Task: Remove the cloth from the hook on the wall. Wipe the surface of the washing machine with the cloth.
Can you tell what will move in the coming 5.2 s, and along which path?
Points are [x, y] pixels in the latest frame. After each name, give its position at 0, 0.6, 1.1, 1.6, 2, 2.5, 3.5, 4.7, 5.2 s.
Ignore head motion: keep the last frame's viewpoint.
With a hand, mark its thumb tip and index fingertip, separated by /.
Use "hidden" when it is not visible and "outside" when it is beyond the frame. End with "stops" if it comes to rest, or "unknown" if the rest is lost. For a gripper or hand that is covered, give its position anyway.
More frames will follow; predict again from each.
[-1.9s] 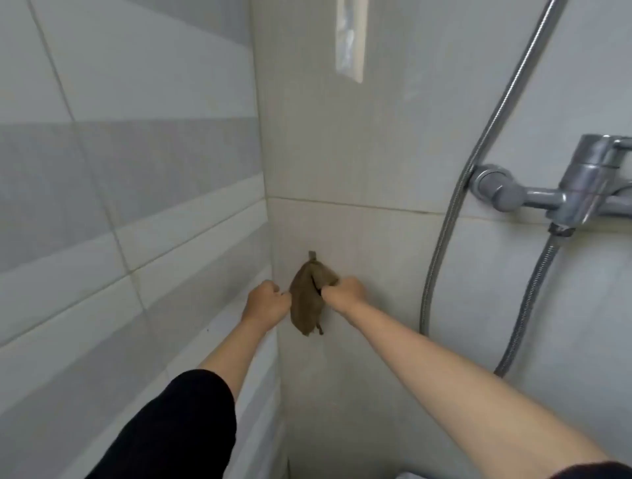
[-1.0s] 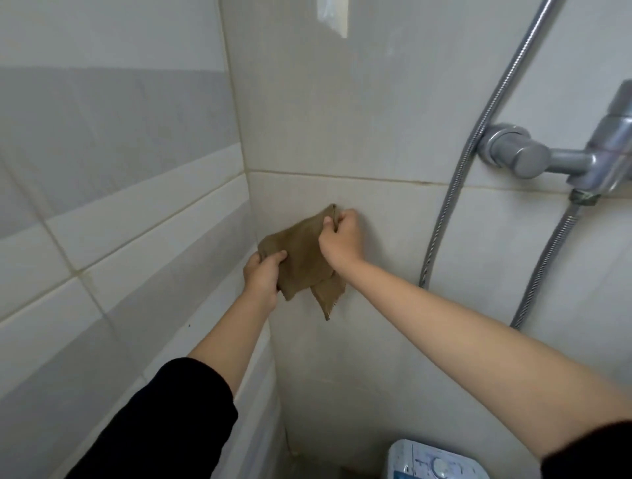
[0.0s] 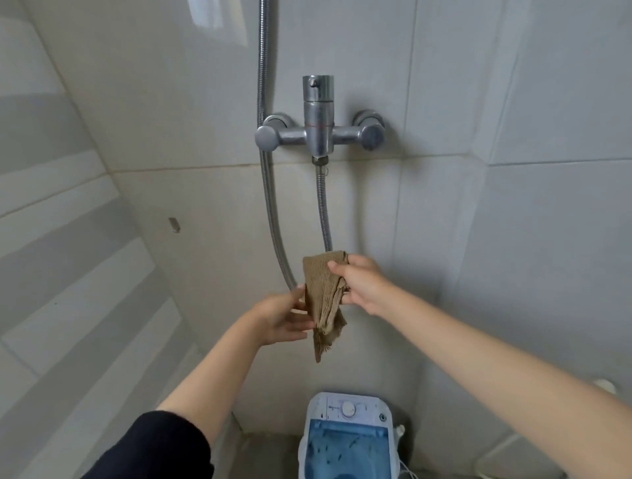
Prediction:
brown cloth: [324, 296] [377, 350] [361, 389] [354, 398] [349, 401] [316, 399] [300, 453] outside [372, 473]
left hand: [307, 288]/[313, 312] [370, 333]/[371, 339] [353, 373]/[349, 370] [347, 389]/[342, 377] [335, 407]/[325, 389] outside/[305, 436] outside/[314, 447] outside/[303, 442] outside/[312, 449]
right hand: [327, 267]/[323, 266] [382, 332]/[382, 337] [363, 386]/[361, 389] [356, 394]/[352, 393] [350, 402]/[349, 395] [325, 411]/[321, 385] [316, 453]/[304, 439] outside [383, 478]/[368, 475]

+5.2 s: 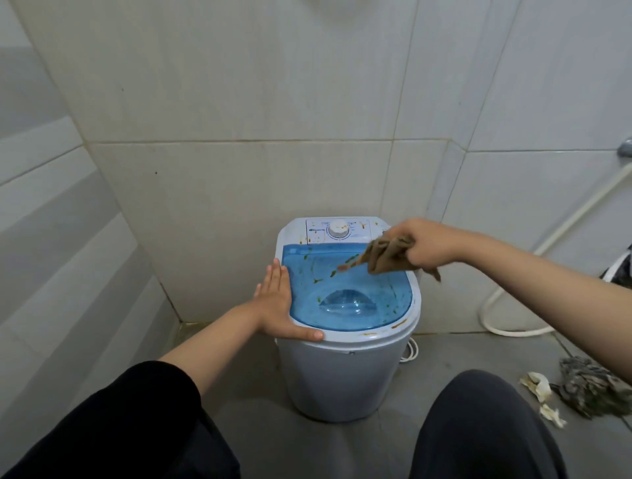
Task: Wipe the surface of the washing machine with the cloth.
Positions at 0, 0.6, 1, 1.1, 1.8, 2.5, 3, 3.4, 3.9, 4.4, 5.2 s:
brown cloth: [387, 255] [372, 225] [386, 245] [388, 250] [390, 297] [323, 327] [338, 217] [297, 226] [298, 248] [319, 220] [324, 233]
right hand: [405, 257]/[380, 260] [397, 238]/[373, 215] [404, 261]/[388, 237] [408, 268]/[391, 243] [407, 326]/[400, 293] [345, 352]/[338, 339] [352, 232]/[341, 230] [315, 227]/[307, 220] [323, 243]/[310, 244] [336, 215]/[322, 215] [353, 240]/[336, 228]

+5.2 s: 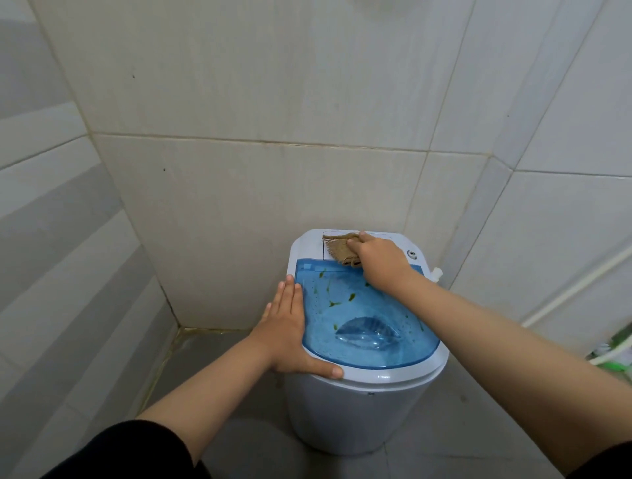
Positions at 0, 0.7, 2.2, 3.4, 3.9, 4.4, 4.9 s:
brown cloth: [343, 249] [372, 236] [313, 289] [363, 266] [361, 306] [389, 264] [395, 306]
right hand: [375, 259]/[356, 243] [389, 246]/[376, 228] [339, 284]/[318, 270] [393, 274]/[375, 267] [397, 310]/[371, 303] [419, 271]/[388, 261] [426, 315]/[397, 294]

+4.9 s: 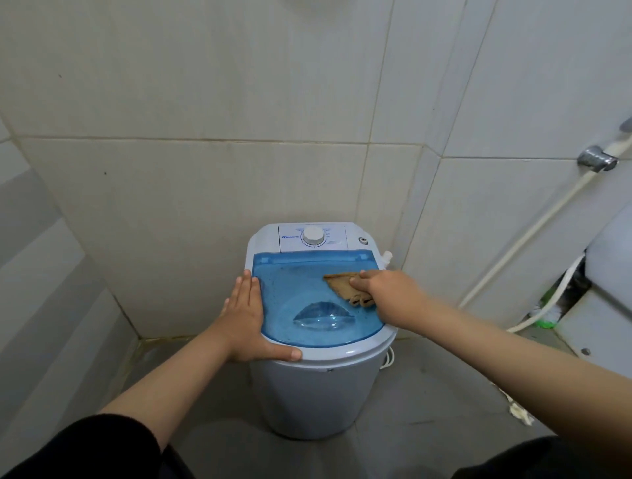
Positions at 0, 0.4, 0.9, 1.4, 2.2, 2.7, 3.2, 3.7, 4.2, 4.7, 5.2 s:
brown cloth: [349, 288] [347, 314] [297, 309] [310, 321] [362, 271] [313, 310] [304, 319] [311, 317] [344, 297] [299, 261] [329, 229]
right hand: [376, 293]/[349, 277] [376, 324]/[357, 312] [326, 305]/[290, 295] [342, 320]/[312, 321] [332, 305]/[332, 290] [340, 303]/[305, 297] [336, 311]/[308, 308] [330, 300]/[325, 297] [359, 291]/[359, 284] [325, 256]/[296, 248] [340, 226]/[333, 219]

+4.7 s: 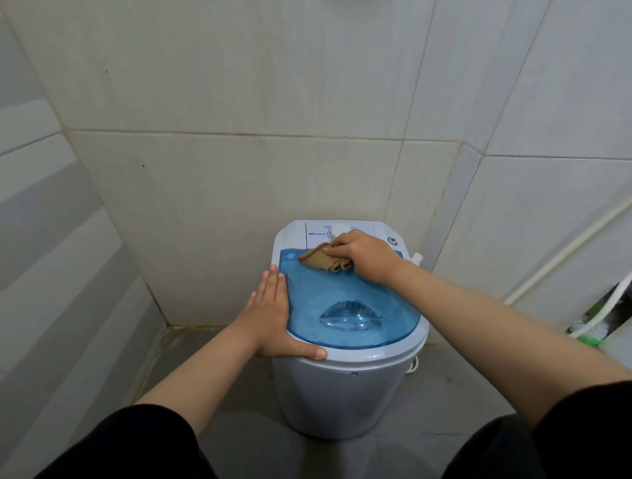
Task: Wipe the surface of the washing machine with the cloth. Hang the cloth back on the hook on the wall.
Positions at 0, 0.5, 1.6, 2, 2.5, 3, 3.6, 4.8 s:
brown cloth: [325, 259] [356, 228] [393, 240] [374, 220] [381, 85] outside hidden outside
left hand: [325, 353]/[282, 270] [324, 354]/[283, 270] [358, 232]/[354, 244] [364, 203]/[358, 205] [382, 62]/[389, 28] outside unknown
right hand: [352, 255]/[322, 246] [368, 225]/[361, 217] [391, 230]/[377, 230] [371, 215]/[362, 221] [393, 93]/[410, 81] unknown

